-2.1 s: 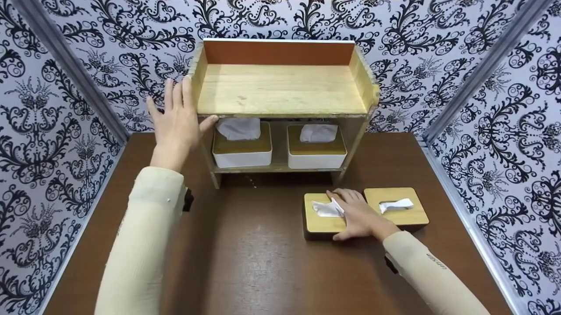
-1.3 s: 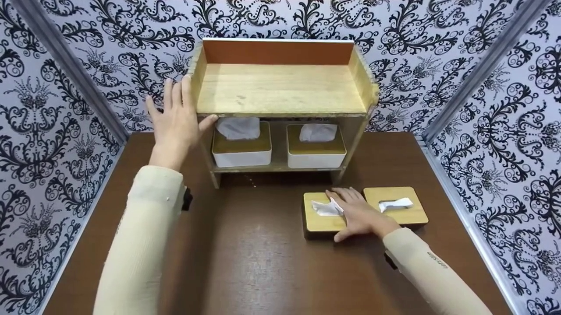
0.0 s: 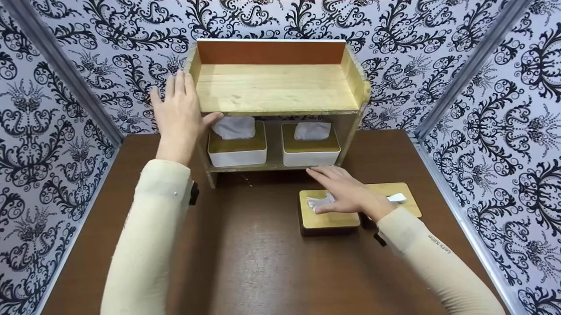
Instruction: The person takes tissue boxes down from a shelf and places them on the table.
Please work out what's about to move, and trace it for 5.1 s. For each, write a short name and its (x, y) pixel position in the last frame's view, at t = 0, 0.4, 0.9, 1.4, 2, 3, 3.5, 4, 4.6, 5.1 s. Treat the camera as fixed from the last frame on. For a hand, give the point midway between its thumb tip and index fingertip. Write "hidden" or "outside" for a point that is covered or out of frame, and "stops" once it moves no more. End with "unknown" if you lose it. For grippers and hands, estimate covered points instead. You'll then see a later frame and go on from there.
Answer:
right hand: (313, 192) (311, 188) (303, 177) (295, 165) (290, 151) (286, 142) (287, 143) (288, 144) (288, 144) (283, 146)

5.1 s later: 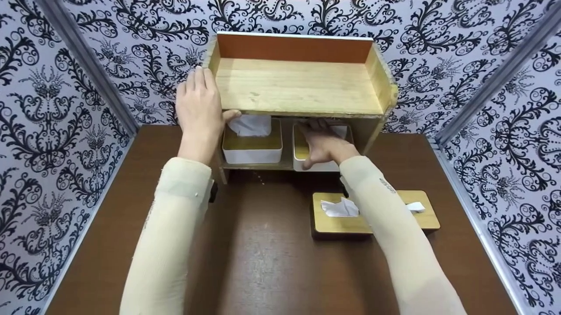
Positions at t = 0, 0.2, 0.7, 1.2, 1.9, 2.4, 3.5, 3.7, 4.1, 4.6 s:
white tissue box with wooden lid: (323, 146) (324, 149) (323, 156) (316, 168) (299, 185) (285, 200) (277, 216) stops
right hand: (300, 146) (300, 149) (298, 158) (290, 170) (275, 186) (261, 202) (254, 216) stops

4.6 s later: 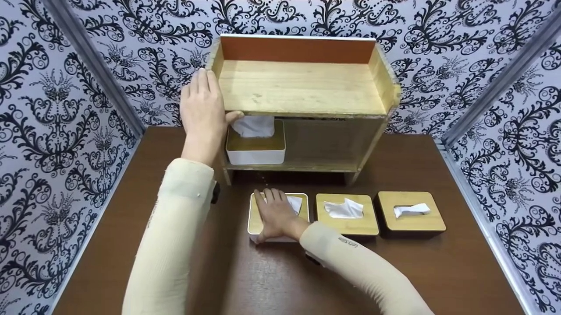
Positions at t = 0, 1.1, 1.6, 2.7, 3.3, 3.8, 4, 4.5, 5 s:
left hand: (228, 95) (228, 95) (227, 95) (253, 148) (268, 170) (277, 167) (280, 162) (287, 152) (291, 138)
right hand: (257, 218) (300, 191) (336, 175) (397, 107) (377, 93) stops

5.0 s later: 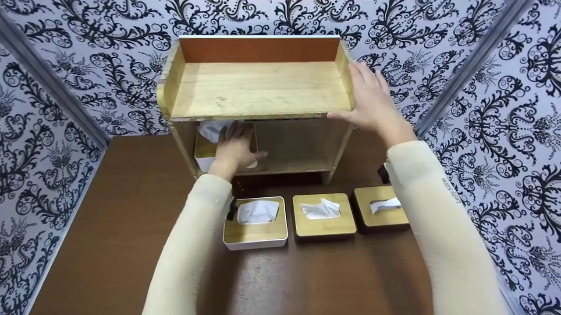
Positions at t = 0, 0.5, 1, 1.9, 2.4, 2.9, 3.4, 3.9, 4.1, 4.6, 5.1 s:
white tissue box with wooden lid: (226, 146) (226, 146) (226, 144) (226, 144) (228, 145) (234, 151) (233, 163) (223, 179) (217, 183) (196, 200) (178, 215)
left hand: (262, 141) (261, 144) (260, 147) (253, 147) (254, 149) (261, 154) (264, 168) (257, 183) (252, 189) (232, 204) (213, 217)

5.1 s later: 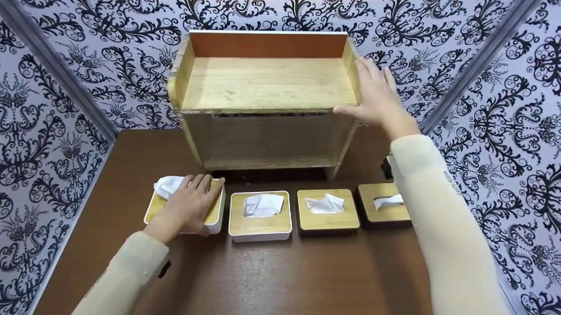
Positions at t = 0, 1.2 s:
left hand: (219, 208) (215, 219)

